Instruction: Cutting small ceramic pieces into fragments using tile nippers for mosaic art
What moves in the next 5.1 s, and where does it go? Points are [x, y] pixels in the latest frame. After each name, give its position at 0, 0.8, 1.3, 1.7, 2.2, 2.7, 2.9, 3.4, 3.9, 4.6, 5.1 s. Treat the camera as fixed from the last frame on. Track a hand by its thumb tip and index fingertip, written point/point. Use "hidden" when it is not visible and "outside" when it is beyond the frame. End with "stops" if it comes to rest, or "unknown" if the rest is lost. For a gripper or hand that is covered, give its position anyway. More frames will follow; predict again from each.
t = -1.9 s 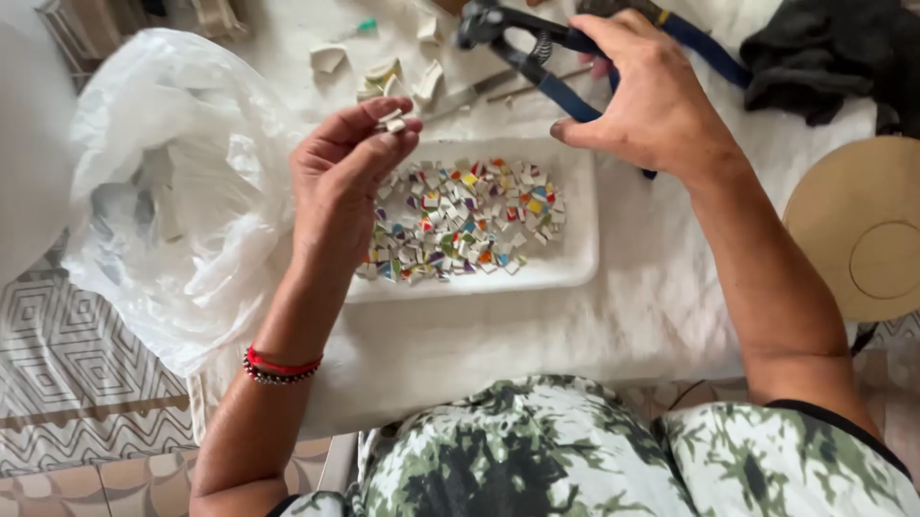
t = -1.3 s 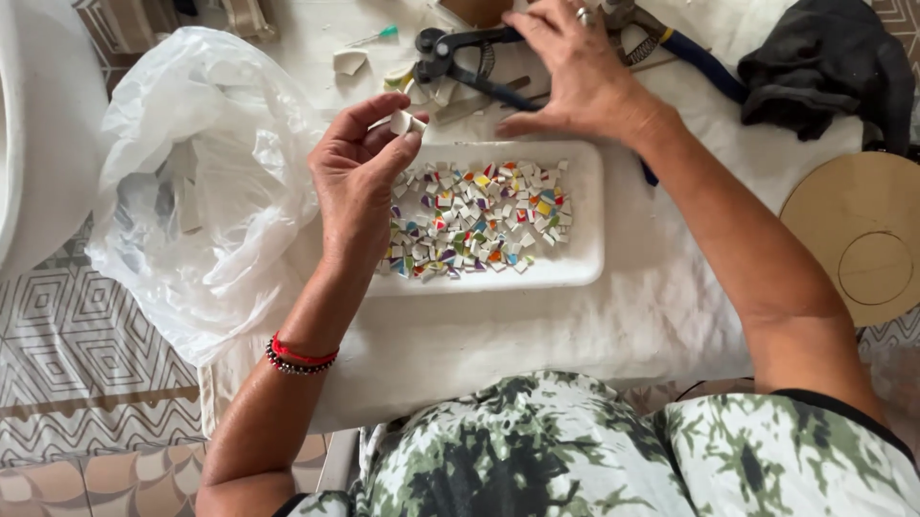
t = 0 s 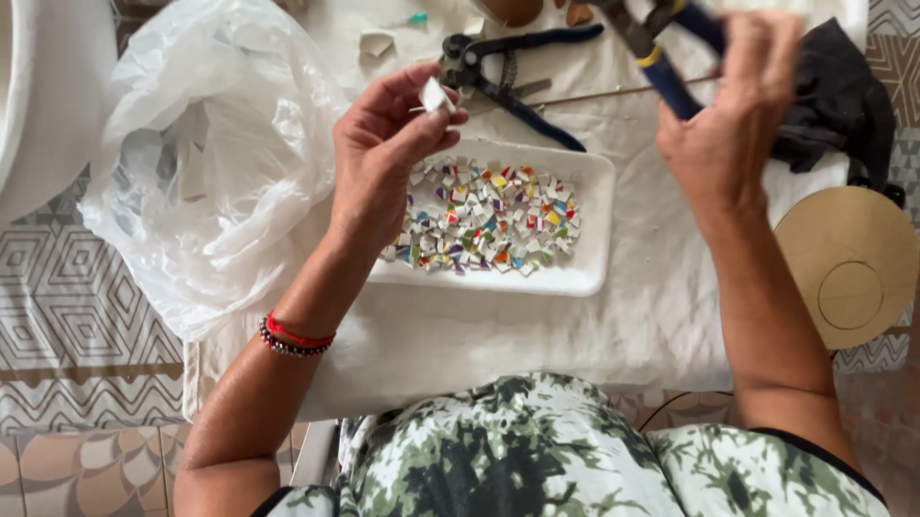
tile nippers with blue and yellow handles: [658, 32] [537, 136] [532, 139] [534, 143] [533, 146] [535, 147] [536, 148] [535, 153] stops
white ceramic shard: [436, 96] [437, 104] [441, 110] [441, 111] [442, 113] [444, 112] [445, 114] [444, 115] [440, 116] stops
left hand: [443, 114]/[436, 70] [452, 130]/[431, 81] [453, 132]/[435, 84] [455, 132]/[435, 84] [452, 136]/[435, 90] [451, 133]/[438, 90] [449, 135]/[439, 89] [453, 137]/[438, 92] [450, 138]/[436, 91] [445, 140]/[436, 93] [442, 142]/[433, 93]
right hand: [670, 68]/[723, 22] [534, 184]/[565, 134] [530, 185]/[556, 151] [534, 187]/[560, 143] [539, 184]/[560, 154] [559, 196]/[563, 147] [564, 204]/[565, 148] [535, 194]/[564, 160] [527, 200]/[558, 165] stops

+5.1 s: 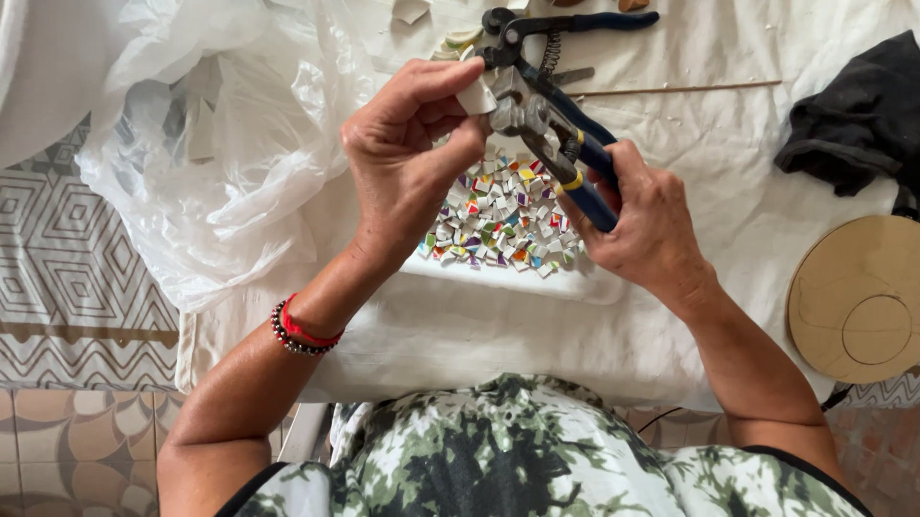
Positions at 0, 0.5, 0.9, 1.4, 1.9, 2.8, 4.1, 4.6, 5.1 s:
tile nippers with blue and yellow handles: [563, 149] [558, 154] [559, 157] [558, 157] [555, 153] [553, 157] [556, 158] [567, 147] [621, 117]
white ceramic shard: [476, 96] [476, 100] [478, 103] [474, 97] [472, 94] [472, 98] [474, 100] [478, 94] [501, 111]
left hand: [479, 125]/[478, 69] [477, 129]/[481, 73] [478, 130]/[482, 75] [480, 124]/[479, 73] [477, 122]/[478, 70] [473, 129]/[479, 76] [480, 131]/[479, 76] [496, 120]/[482, 72] [520, 141]/[506, 91]
right hand: [558, 196]/[594, 169] [573, 210]/[573, 172] [551, 202]/[567, 162] [553, 205]/[580, 173] [554, 203]/[581, 172] [571, 215]/[573, 180] [547, 203]/[580, 185] [558, 192]/[596, 180] [583, 168]/[618, 162]

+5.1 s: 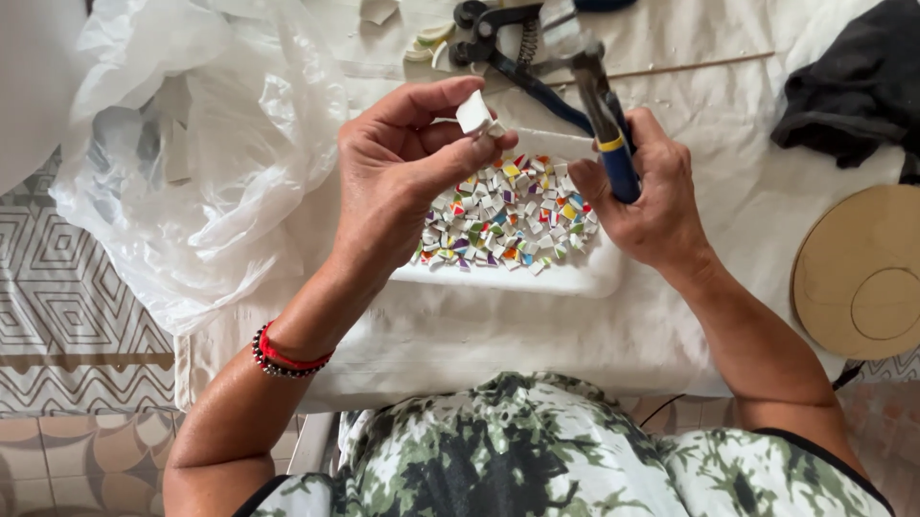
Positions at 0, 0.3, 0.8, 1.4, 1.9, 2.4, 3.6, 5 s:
black wheeled nippers with blue handles: [526, 47] [526, 47] [526, 47] [526, 47] [526, 47] [534, 44] [731, 41] hidden
tile nippers with blue and yellow handles: [601, 109] [627, 100] [629, 100] [686, 36] [693, 37] [706, 24] stops
white ceramic shard: [473, 113] [484, 124] [511, 144] [505, 121] [431, 51] hidden hidden hidden
left hand: [495, 143]/[478, 91] [508, 153]/[494, 102] [523, 174]/[525, 121] [493, 124]/[530, 128] [424, 56]/[434, 42] [392, 36]/[399, 52] [494, 78]/[470, 63] [501, 79]/[497, 85]
right hand: [567, 163]/[604, 154] [582, 158]/[605, 154] [581, 157]/[607, 148] [633, 105]/[696, 29] [650, 112]/[742, 44] [535, 112]/[553, 76] [722, 47]/[732, 33] [557, 56]/[552, 55]

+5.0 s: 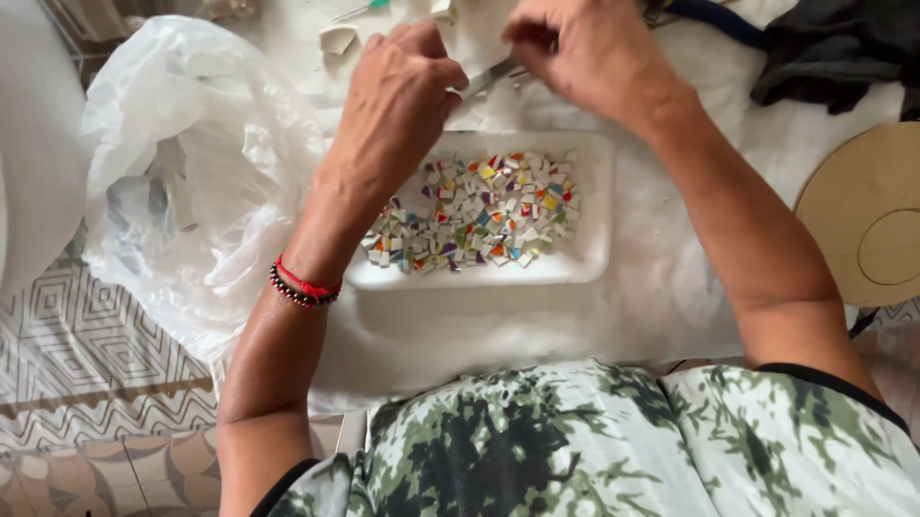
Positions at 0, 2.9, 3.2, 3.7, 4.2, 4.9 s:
left hand: [460, 79]/[458, 86] [359, 69]/[364, 34] [369, 83]/[362, 70] [369, 93]/[373, 43] [356, 46]/[358, 30] [385, 70]/[391, 38]
right hand: [512, 45]/[508, 45] [447, 13]/[459, 9] outside/[467, 14] outside/[435, 0] [380, 84]/[402, 44] [417, 30]/[413, 29]

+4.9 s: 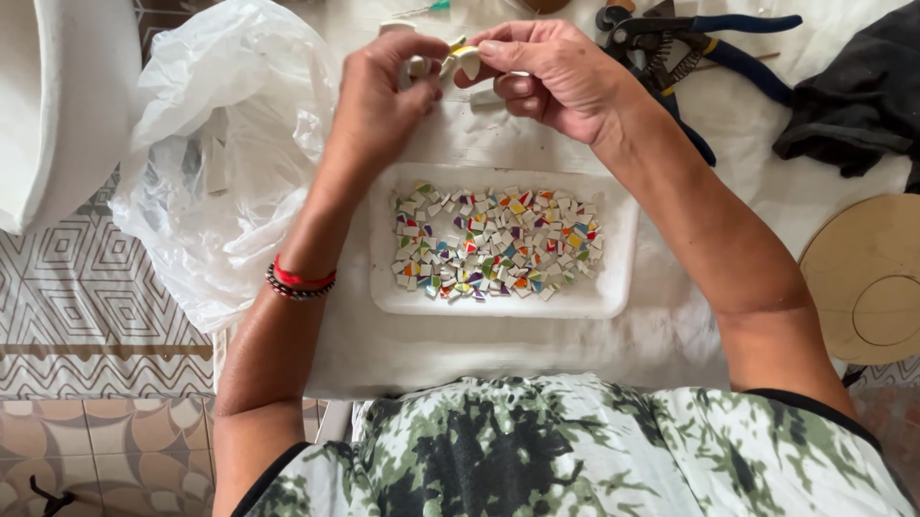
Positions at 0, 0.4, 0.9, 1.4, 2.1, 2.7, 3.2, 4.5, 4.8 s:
black wheeled nippers with blue handles: [660, 55] [660, 55] [660, 55] [660, 55] [659, 51] [603, 52] [572, 80] [539, 104] [536, 108]
small square white ceramic piece: hidden hidden [603, 61] [550, 92] [493, 124] stops
white ceramic shard with yellow-green glaze: [464, 57] [485, 65] [508, 75] [479, 53] [487, 41] hidden hidden [497, 28] [496, 34]
left hand: [439, 81]/[452, 53] [473, 78]/[485, 47] [506, 101]/[522, 48] [487, 52]/[496, 37] [488, 43]/[485, 11] outside/[473, 5] [482, 8]/outside [512, 37]/[509, 10] [508, 40]/[507, 14]
right hand: [480, 50]/[476, 48] [494, 68]/[492, 64] [525, 74]/[523, 77] [540, 105]/[527, 75] [688, 121]/outside [597, 151]/[575, 126] [585, 190]/[547, 166] [564, 220]/[539, 197] [568, 231]/[526, 201]

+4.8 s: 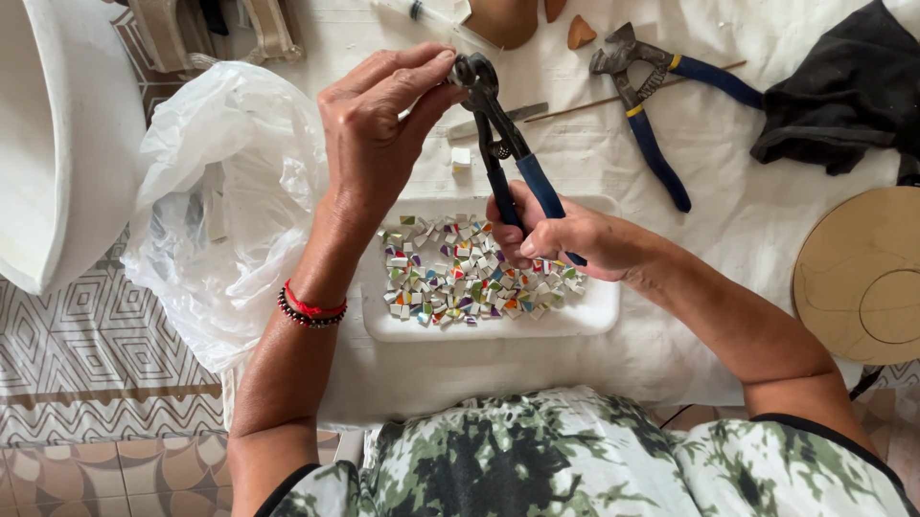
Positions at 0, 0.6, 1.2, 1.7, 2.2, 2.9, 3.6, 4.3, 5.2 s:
left hand: [460, 82]/[454, 59] [458, 80]/[450, 61] [460, 86]/[456, 68] [462, 87]/[454, 69] [458, 91]/[455, 73] [462, 96]/[456, 77] [459, 94]/[454, 85] [459, 94]/[454, 81] [449, 83]/[440, 75]

